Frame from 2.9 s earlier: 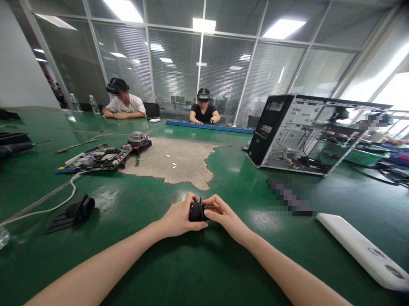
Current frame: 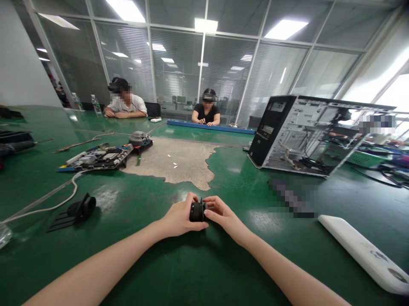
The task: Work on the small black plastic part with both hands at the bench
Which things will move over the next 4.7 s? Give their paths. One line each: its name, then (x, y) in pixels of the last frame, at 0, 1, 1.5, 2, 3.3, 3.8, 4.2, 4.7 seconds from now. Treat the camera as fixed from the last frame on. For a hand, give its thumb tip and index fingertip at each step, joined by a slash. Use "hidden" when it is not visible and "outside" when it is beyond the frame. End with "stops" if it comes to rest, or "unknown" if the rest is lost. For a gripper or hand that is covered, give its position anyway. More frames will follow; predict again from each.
right hand: (206, 211)/(206, 202) (206, 212)/(206, 204) (207, 212)/(206, 205) (206, 215)/(206, 205) (204, 217)/(205, 208) (203, 218)/(205, 207) (203, 219)/(208, 208) (203, 215)/(204, 206)

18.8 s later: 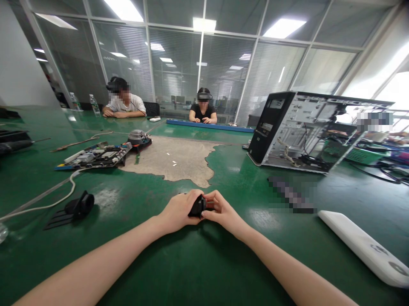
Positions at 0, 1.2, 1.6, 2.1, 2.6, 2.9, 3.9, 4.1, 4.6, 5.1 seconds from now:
right hand: (203, 214)/(206, 202) (203, 213)/(205, 202) (203, 208)/(204, 200) (204, 208)/(205, 201) (204, 208)/(207, 203) (203, 211)/(204, 201) (204, 206)/(205, 200) stops

